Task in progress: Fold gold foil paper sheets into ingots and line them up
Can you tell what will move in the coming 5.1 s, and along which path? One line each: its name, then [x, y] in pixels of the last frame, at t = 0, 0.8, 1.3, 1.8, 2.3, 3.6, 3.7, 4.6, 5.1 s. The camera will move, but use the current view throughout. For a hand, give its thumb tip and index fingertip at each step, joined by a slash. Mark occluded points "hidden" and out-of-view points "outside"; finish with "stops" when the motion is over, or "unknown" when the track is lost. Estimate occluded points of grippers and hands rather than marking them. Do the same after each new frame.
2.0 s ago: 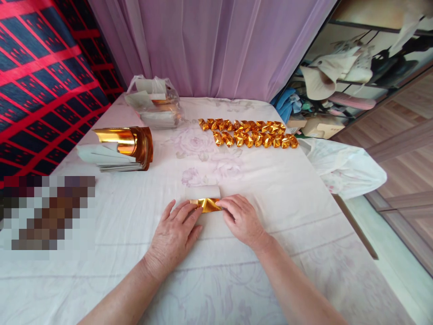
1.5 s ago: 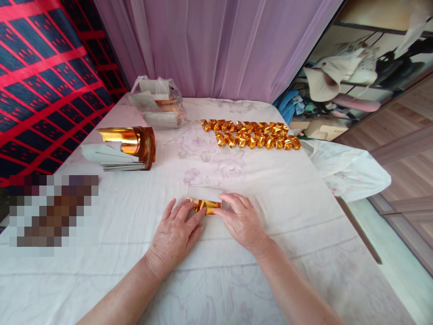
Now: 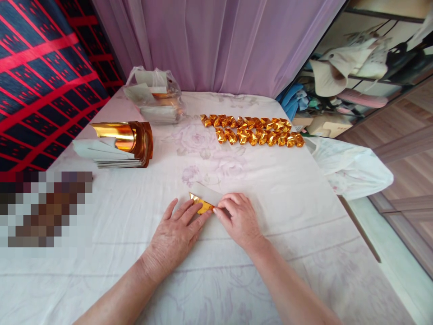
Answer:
right hand: [216, 207]/[218, 211] [217, 206]/[219, 209] [217, 205]/[219, 210] [217, 206]/[219, 209] [217, 205]/[217, 208] [225, 207]/[217, 208] [225, 207]/[217, 208] [225, 208]/[215, 211] [218, 212]/[214, 212]

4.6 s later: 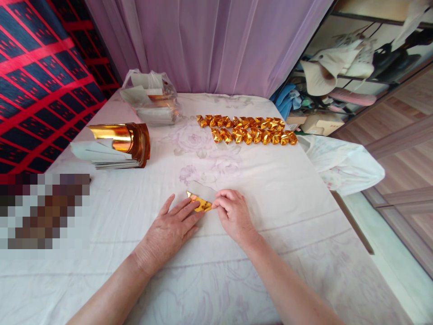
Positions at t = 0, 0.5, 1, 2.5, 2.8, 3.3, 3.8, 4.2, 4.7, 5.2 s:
gold foil paper sheet: [201, 199] [201, 199] [200, 199] [200, 202] [201, 204] [199, 202] [203, 203] [206, 207] [206, 207] [206, 204]
left hand: [197, 224]/[204, 213] [196, 222]/[202, 214] [196, 221]/[202, 213] [194, 221]/[200, 213] [190, 215]/[199, 207] [189, 210]/[195, 198] [193, 205]/[197, 202] [196, 210]/[199, 207] [196, 209]/[196, 209] [196, 206]/[192, 210]
right hand: [222, 205]/[212, 209] [215, 209]/[212, 210] [209, 210]/[211, 210] [208, 214]/[206, 207] [208, 212]/[206, 208] [209, 210]/[206, 208] [214, 204]/[210, 205] [216, 208]/[212, 207] [218, 206]/[214, 207] [218, 200]/[218, 205]

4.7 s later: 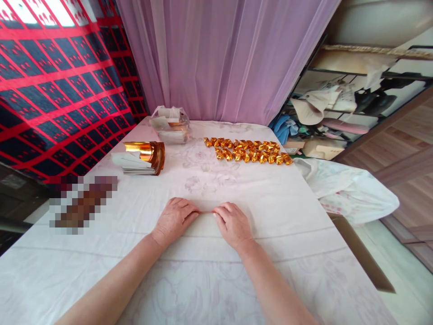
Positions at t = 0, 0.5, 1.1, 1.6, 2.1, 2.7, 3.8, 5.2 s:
right hand: [217, 213]/[213, 214] [217, 208]/[216, 213] [216, 207]/[217, 213] [216, 207]/[217, 214] [216, 207]/[217, 213] [214, 210]/[213, 211] [219, 211]/[219, 211] [225, 212]/[218, 210]

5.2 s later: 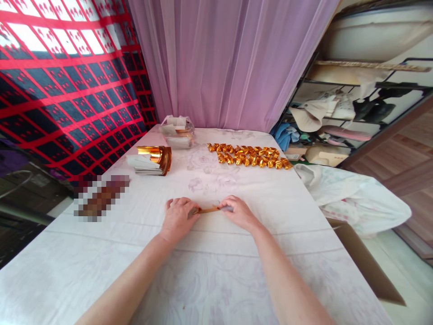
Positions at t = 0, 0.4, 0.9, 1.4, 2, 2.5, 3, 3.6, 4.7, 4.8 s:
left hand: [196, 212]/[198, 210] [199, 209]/[202, 210] [198, 211]/[205, 201] [206, 209]/[207, 199] [206, 219]/[210, 217] [205, 226]/[212, 221] [204, 225]/[212, 220] [206, 226]/[213, 218] [206, 230]/[214, 222] [206, 230]/[214, 223]
right hand: [225, 211]/[218, 209] [229, 211]/[219, 202] [228, 214]/[215, 202] [222, 217]/[213, 215] [216, 222]/[212, 224] [223, 221]/[218, 222] [219, 215]/[220, 218] stops

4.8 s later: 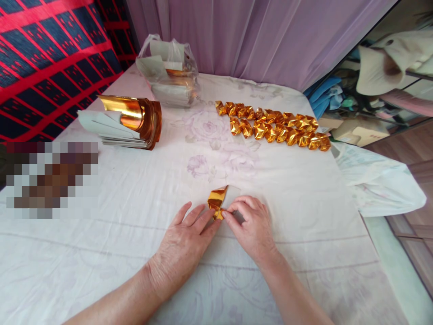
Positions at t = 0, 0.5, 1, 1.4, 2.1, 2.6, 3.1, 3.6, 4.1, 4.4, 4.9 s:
left hand: [210, 230]/[220, 221] [210, 230]/[220, 221] [208, 229]/[220, 221] [209, 229]/[220, 221] [207, 230]/[217, 223] [211, 224]/[215, 222] [206, 217]/[211, 213] [208, 214]/[211, 208] [206, 214]/[211, 205] [210, 222]/[213, 210] [210, 235]/[217, 216]
right hand: [226, 209]/[228, 213] [227, 209]/[227, 211] [228, 209]/[228, 211] [227, 211]/[227, 211] [232, 211]/[229, 212] [240, 206]/[236, 208] [251, 206]/[241, 199] [239, 209]/[230, 207] [227, 217]/[219, 216] [228, 215]/[226, 215] [230, 212]/[224, 214]

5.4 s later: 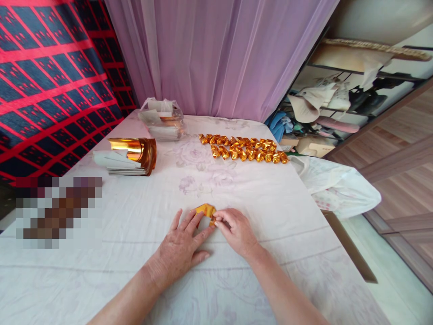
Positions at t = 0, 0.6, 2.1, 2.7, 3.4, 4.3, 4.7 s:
left hand: [207, 252]/[215, 226] [206, 253]/[213, 227] [209, 252]/[213, 227] [206, 252]/[210, 229] [202, 247]/[203, 233] [193, 222]/[199, 210] [194, 224]/[200, 213]
right hand: [218, 220]/[214, 219] [219, 219]/[214, 219] [222, 221]/[216, 221] [215, 223]/[216, 226] [214, 225]/[215, 225] [215, 230]/[211, 222] [215, 229]/[211, 224]

